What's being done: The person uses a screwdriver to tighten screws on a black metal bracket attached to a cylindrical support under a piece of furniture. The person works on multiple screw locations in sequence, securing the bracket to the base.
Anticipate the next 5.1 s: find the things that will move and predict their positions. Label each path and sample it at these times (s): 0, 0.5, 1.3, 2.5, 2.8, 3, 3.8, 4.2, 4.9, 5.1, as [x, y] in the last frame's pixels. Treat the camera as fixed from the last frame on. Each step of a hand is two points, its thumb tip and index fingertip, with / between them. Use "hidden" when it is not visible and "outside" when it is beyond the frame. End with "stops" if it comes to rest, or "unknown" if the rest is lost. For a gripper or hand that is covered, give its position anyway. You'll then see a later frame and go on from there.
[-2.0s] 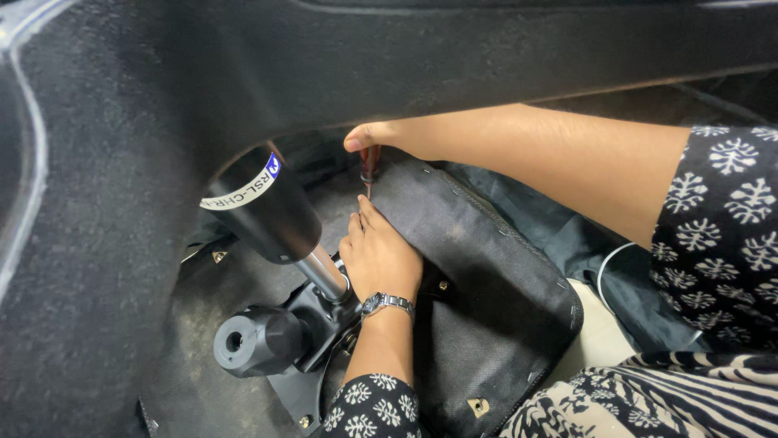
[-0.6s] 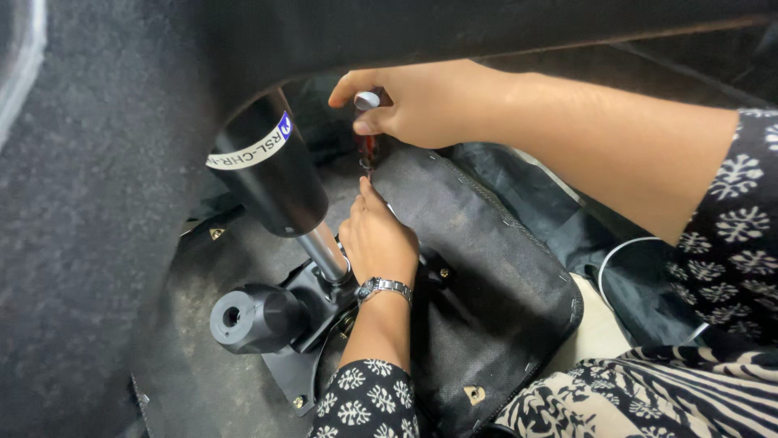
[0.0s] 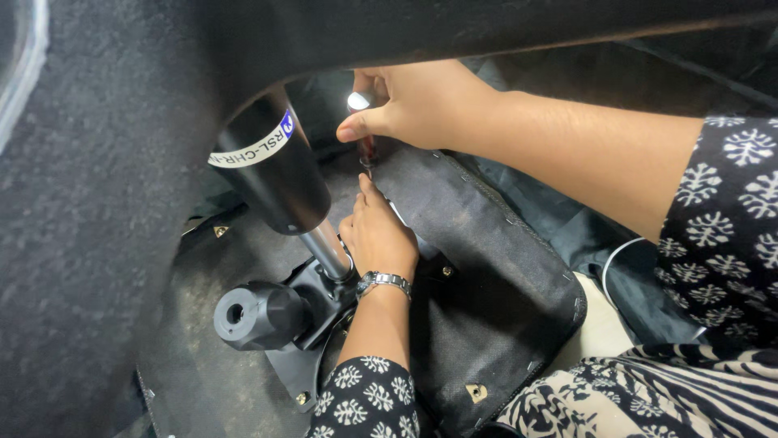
red and black screwdriver: [365, 142] [363, 147] [376, 127] [368, 136] [367, 149] [373, 151] [379, 151] [380, 140] [383, 145] [383, 155]
left hand: [386, 216]/[360, 174] [390, 197]/[363, 165] [384, 140]/[374, 127] [384, 173]/[368, 159] [375, 176]/[376, 173] [375, 179]/[379, 180] [373, 195]/[371, 182] [374, 196]/[369, 184] [381, 181]/[377, 189] [380, 185]/[375, 193]
right hand: [343, 136]/[363, 107] [348, 141]/[362, 100] [354, 119]/[371, 106] [357, 120]/[360, 86] [351, 139]/[373, 112] [360, 141]/[343, 113] [363, 138]/[365, 139] [376, 122]/[374, 108] [360, 139]/[389, 149] [360, 145]/[362, 103]

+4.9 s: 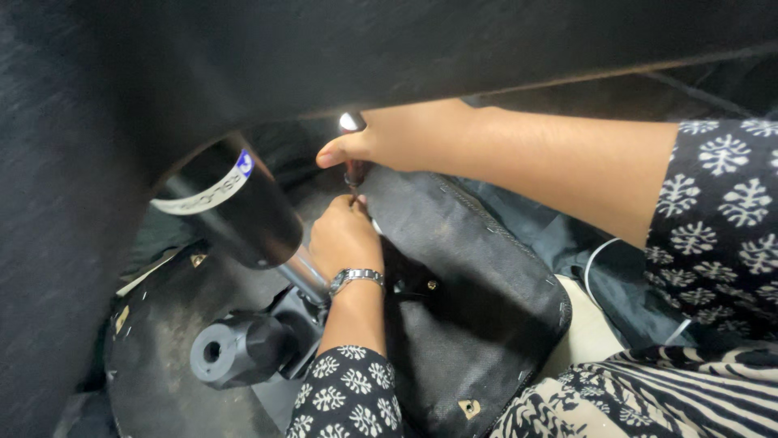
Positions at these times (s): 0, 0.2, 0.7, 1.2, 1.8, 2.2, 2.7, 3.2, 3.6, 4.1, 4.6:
red and black screwdriver: [354, 165] [355, 176] [346, 167] [350, 173] [354, 175] [358, 167] [357, 169] [359, 181] [354, 186] [354, 178] [348, 175]
left hand: [359, 197]/[357, 206] [358, 201]/[354, 210] [354, 207]/[351, 213] [355, 207]/[354, 212] [354, 211]/[354, 211] [356, 215]/[349, 212] [352, 216]/[350, 221] [356, 215]/[350, 222] [351, 216]/[347, 224] [352, 215]/[346, 223] [346, 220]/[346, 225]
right hand: [328, 163]/[361, 168] [329, 168]/[329, 124] [342, 150]/[327, 141] [326, 160]/[348, 179] [349, 168]/[346, 151] [343, 144]/[353, 154] [339, 142]/[344, 149] [328, 175]/[326, 181] [335, 175]/[336, 184] [334, 158]/[344, 177] [342, 165]/[339, 181]

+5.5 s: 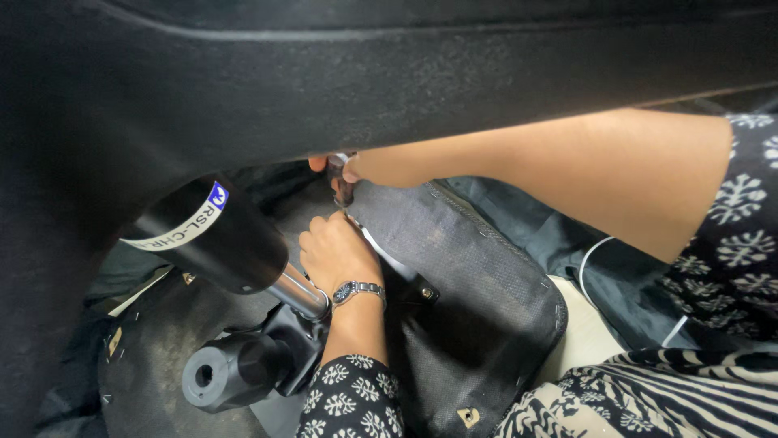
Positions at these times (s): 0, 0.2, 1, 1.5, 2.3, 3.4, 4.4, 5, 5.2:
red and black screwdriver: [342, 184] [343, 180] [344, 181] [342, 182] [344, 186] [343, 187] [363, 185] [379, 201] [371, 186]
right hand: [317, 171]/[338, 196] [322, 170]/[340, 195] [318, 166]/[338, 188] [318, 164]/[337, 184] [326, 156]/[342, 177] [323, 167]/[336, 199] [337, 161]/[359, 190] [379, 184]/[401, 173] [370, 180]/[379, 150]

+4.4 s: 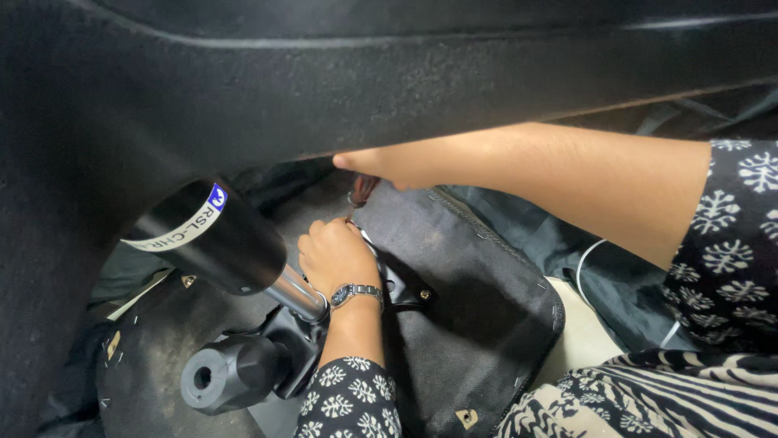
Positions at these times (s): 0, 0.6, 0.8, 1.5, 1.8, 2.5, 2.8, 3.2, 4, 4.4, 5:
red and black screwdriver: [362, 189] [379, 204] [371, 189] [349, 192] [343, 193] [332, 185] [350, 183] [404, 197] [434, 252] [436, 249] [429, 261]
left hand: [347, 224]/[342, 231] [350, 225]/[343, 234] [345, 227]/[341, 234] [356, 218]/[342, 227] [352, 214]/[343, 219] [350, 214]/[342, 211] [357, 222]/[344, 206] [413, 278]/[396, 272] [432, 309]/[413, 311] [428, 304]/[419, 303] [434, 299]/[424, 302]
right hand: [337, 165]/[358, 193] [379, 187]/[401, 176] [370, 184]/[379, 153] [331, 198]/[353, 164] [327, 200]/[334, 159] [319, 178]/[326, 147] [336, 196]/[323, 153] [404, 203]/[395, 166] [421, 265]/[418, 222] [428, 261]/[425, 220] [421, 272]/[385, 225]

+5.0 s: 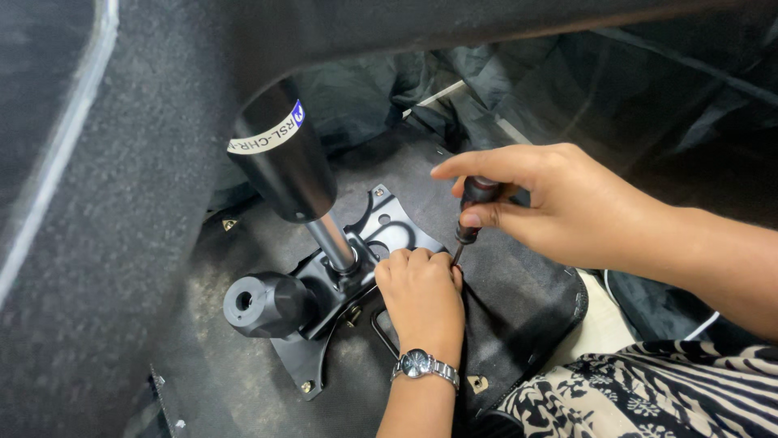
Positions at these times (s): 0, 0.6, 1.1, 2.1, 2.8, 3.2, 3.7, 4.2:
right hand: [465, 221]/[438, 174] [474, 227]/[451, 189] [460, 240]/[439, 201] [467, 216]/[464, 175] [466, 218]/[477, 185] [483, 206]/[455, 188] [457, 211]/[474, 184] [457, 227]/[516, 202]

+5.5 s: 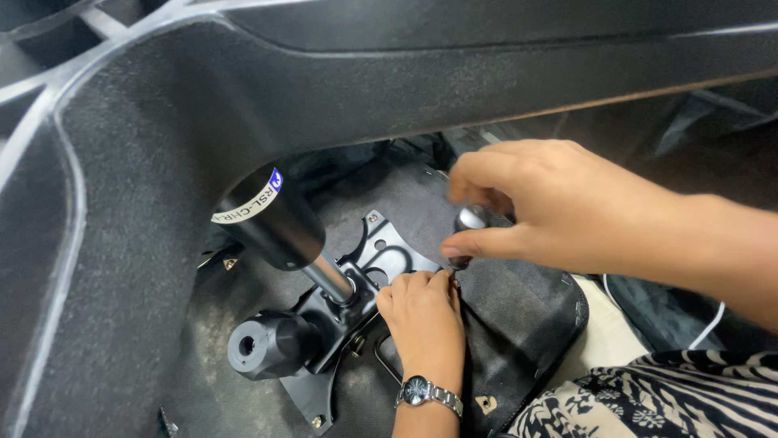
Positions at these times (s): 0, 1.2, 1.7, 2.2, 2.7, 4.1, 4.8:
red and black screwdriver: [466, 237] [475, 238] [466, 245] [461, 238] [465, 241] [473, 242] [461, 254]
right hand: [451, 254]/[469, 206] [435, 264]/[447, 205] [476, 266]/[461, 224] [465, 255]/[478, 207] [452, 261]/[485, 221] [464, 242]/[530, 221] [490, 257]/[445, 244]

